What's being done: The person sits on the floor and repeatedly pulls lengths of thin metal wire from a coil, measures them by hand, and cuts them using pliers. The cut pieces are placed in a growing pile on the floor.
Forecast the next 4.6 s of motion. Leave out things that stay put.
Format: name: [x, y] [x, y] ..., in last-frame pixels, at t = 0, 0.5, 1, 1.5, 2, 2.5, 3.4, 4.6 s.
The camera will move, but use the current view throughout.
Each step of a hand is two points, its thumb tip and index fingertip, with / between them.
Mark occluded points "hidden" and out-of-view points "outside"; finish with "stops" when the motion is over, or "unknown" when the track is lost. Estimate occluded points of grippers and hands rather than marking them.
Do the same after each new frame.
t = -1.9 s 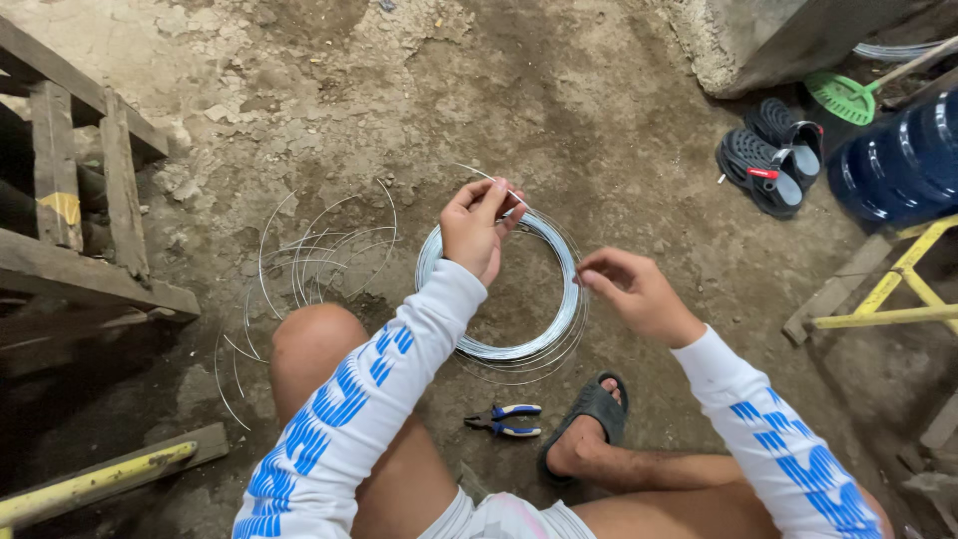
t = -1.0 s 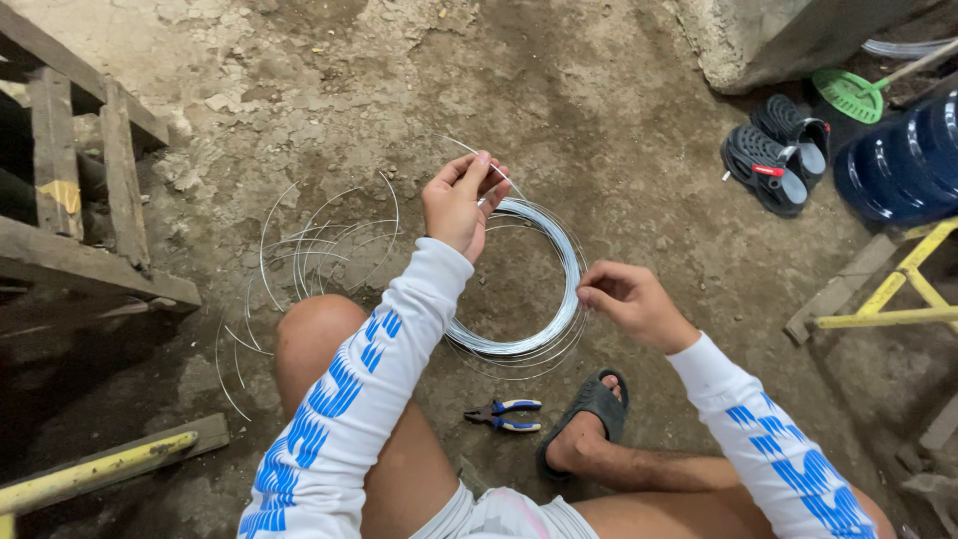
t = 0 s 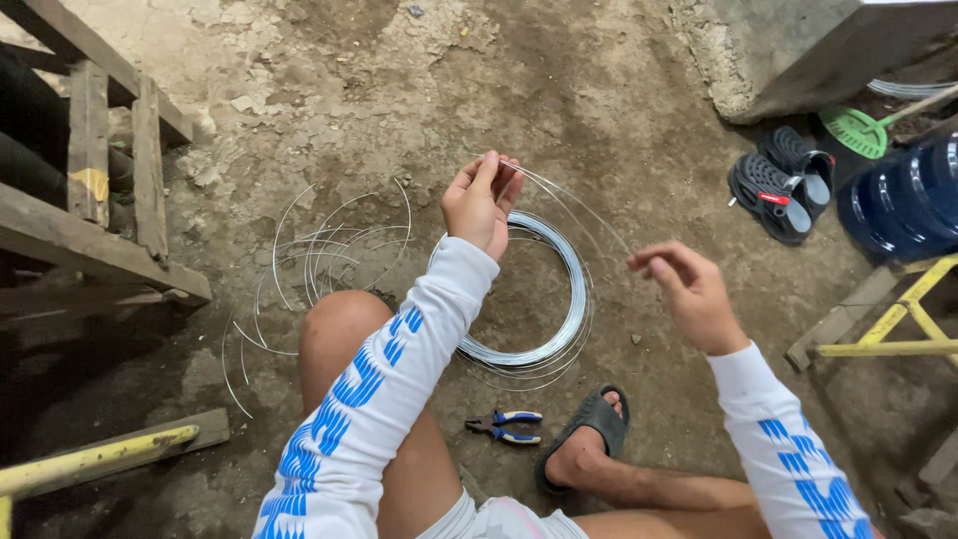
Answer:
short thin wire strands: [560, 190] [538, 185] [537, 184] [535, 169] [567, 173] [614, 250] [567, 239] [586, 269]
left hand: [489, 157]/[490, 158] [495, 161]/[498, 163] [490, 159]/[495, 162] [507, 160]/[509, 161] [564, 181]/[564, 167] [577, 280]/[584, 293] [569, 266]/[574, 259] [583, 300]/[595, 289]
right hand: [652, 265]/[638, 257] [574, 214]/[572, 223] [592, 229]/[588, 234] [555, 193]/[554, 189] [601, 176]/[599, 165] [665, 225]/[663, 214] [607, 284]/[606, 248] [585, 325]/[579, 323]

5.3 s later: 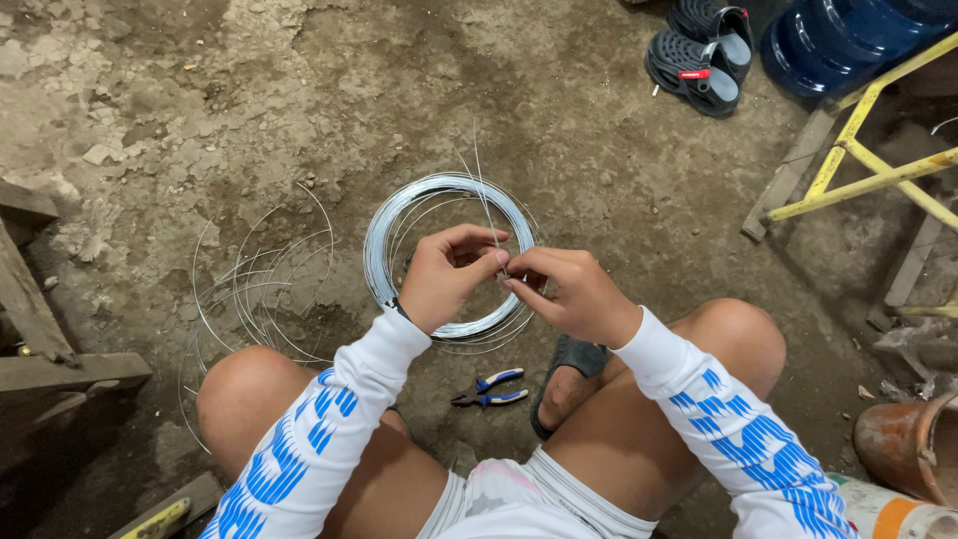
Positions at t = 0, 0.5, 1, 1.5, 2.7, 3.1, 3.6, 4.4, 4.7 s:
left hand: [501, 256]/[506, 239] [497, 255]/[500, 237] [497, 254]/[499, 247] [496, 254]/[500, 249] [495, 249]/[497, 242] [498, 251]/[499, 244] [485, 228]/[489, 229] [474, 213]/[483, 216] [492, 222]/[498, 223]
right hand: [510, 287]/[508, 272] [510, 278]/[506, 278] [508, 277]/[499, 277] [507, 280]/[499, 279] [507, 281]/[507, 270] [509, 275]/[502, 275] [509, 285]/[508, 288] [504, 328]/[502, 325] [529, 270]/[528, 261]

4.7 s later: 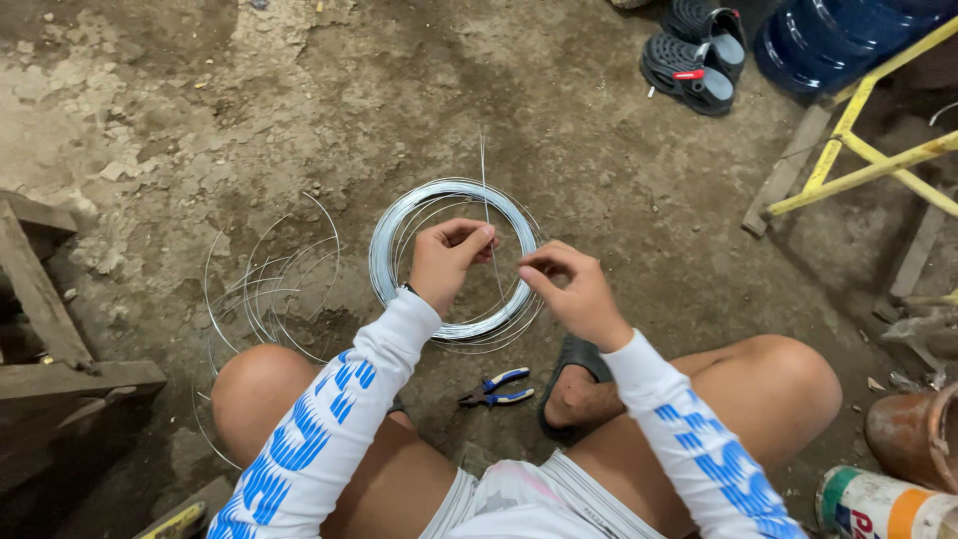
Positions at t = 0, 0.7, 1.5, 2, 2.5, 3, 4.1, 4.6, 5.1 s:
short thin wire strands: [488, 222] [491, 226] [483, 240] [491, 238] [501, 239] [490, 249] [482, 246] [491, 236] [494, 234]
left hand: [486, 231]/[493, 232] [493, 244]/[496, 246] [481, 232]/[488, 234] [489, 239]/[495, 241] [500, 253]/[505, 256] [485, 240]/[492, 241] [478, 237]/[488, 236] [485, 241]/[489, 242] [486, 241]/[491, 243]
right hand: [523, 275]/[522, 267] [496, 274]/[495, 274] [500, 331]/[501, 328] [508, 306]/[508, 296] [498, 287]/[501, 288] [487, 318]/[491, 318] [471, 326]/[474, 326] [474, 325]/[479, 322] [467, 325]/[471, 310]

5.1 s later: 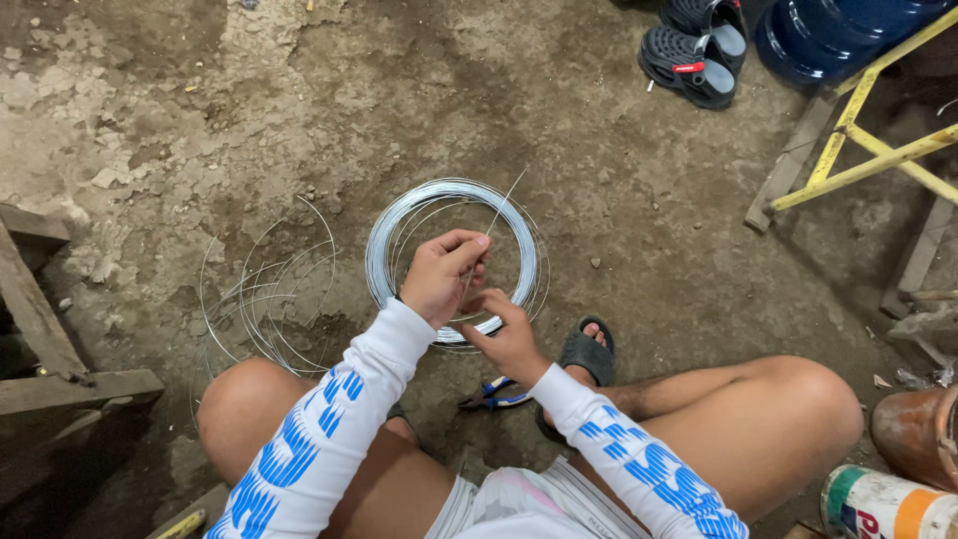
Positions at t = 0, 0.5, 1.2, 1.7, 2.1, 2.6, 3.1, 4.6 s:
blue and white handled pliers: [493, 395] [493, 395] [482, 399] [501, 379] [533, 277] [503, 258] [494, 257] [488, 260]
short thin wire strands: [486, 235] [489, 244] [467, 246] [465, 245] [469, 247] [463, 245] [465, 245] [479, 253]
left hand: [479, 243]/[483, 244] [482, 250]/[485, 252] [462, 252]/[464, 254] [458, 253]/[461, 254] [462, 254]/[467, 258] [457, 253]/[461, 256] [459, 256]/[463, 259] [472, 267]/[474, 270]
right hand: [461, 328]/[464, 313] [508, 301]/[507, 299] [499, 395]/[488, 382] [515, 392]/[512, 384] [561, 301]/[538, 304] [530, 288]/[518, 289] [516, 287]/[512, 291] [514, 291]/[509, 284]

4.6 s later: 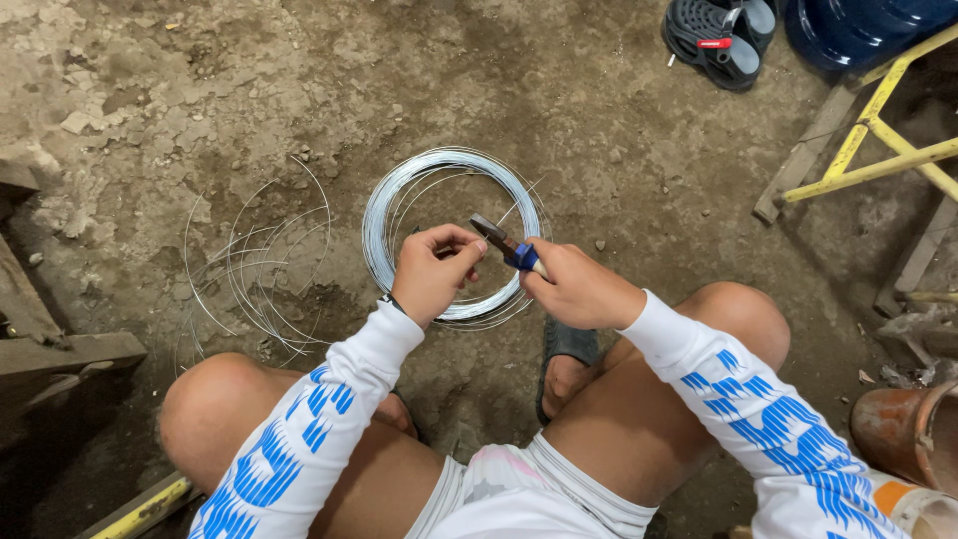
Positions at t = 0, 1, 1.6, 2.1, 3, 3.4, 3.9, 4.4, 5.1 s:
blue and white handled pliers: [513, 250] [519, 247] [516, 257] [507, 275] [504, 265] [506, 266] [512, 257] [517, 256] outside
short thin wire strands: [491, 232] [492, 235] [494, 237] [501, 233] [489, 223] [477, 218] [471, 212] [458, 202] [471, 202]
left hand: [482, 246]/[483, 249] [472, 233]/[471, 239] [484, 252]/[475, 230] [493, 247]/[488, 255] [479, 240]/[483, 244] [467, 237]/[470, 245] [460, 230]/[467, 246] [450, 217]/[459, 229] [468, 222]/[470, 224]
right hand: [527, 277]/[521, 268] [528, 271]/[526, 268] [529, 282]/[530, 279] [513, 296]/[523, 282] [535, 277]/[530, 263] [538, 279]/[533, 266] [500, 289]/[507, 265] [520, 296]/[522, 280] [179, 18]/outside

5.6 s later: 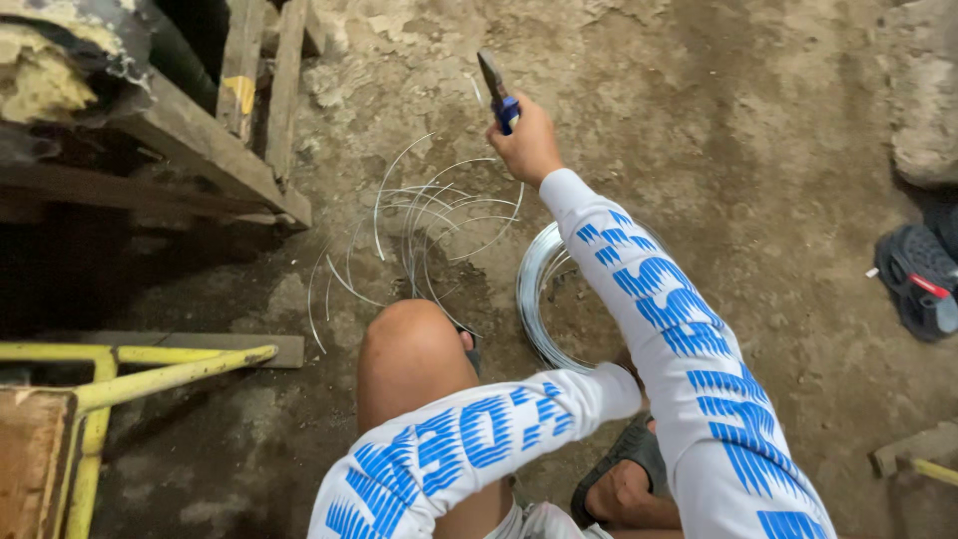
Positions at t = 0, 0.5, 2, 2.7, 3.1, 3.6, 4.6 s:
blue and white handled pliers: [501, 99] [547, 116] [603, 514] stops
short thin wire strands: [699, 352] [705, 360] [720, 334] [731, 333] [730, 332] [738, 337] [745, 337]
left hand: [678, 382]/[670, 379] [688, 373]/[686, 372] [709, 345]/[712, 337] [716, 341]/[720, 333] [712, 340]/[712, 334] [722, 345]/[725, 337] [727, 344]/[730, 337]
right hand: [491, 129]/[505, 115] [543, 152]/[551, 130] outside outside outside outside outside

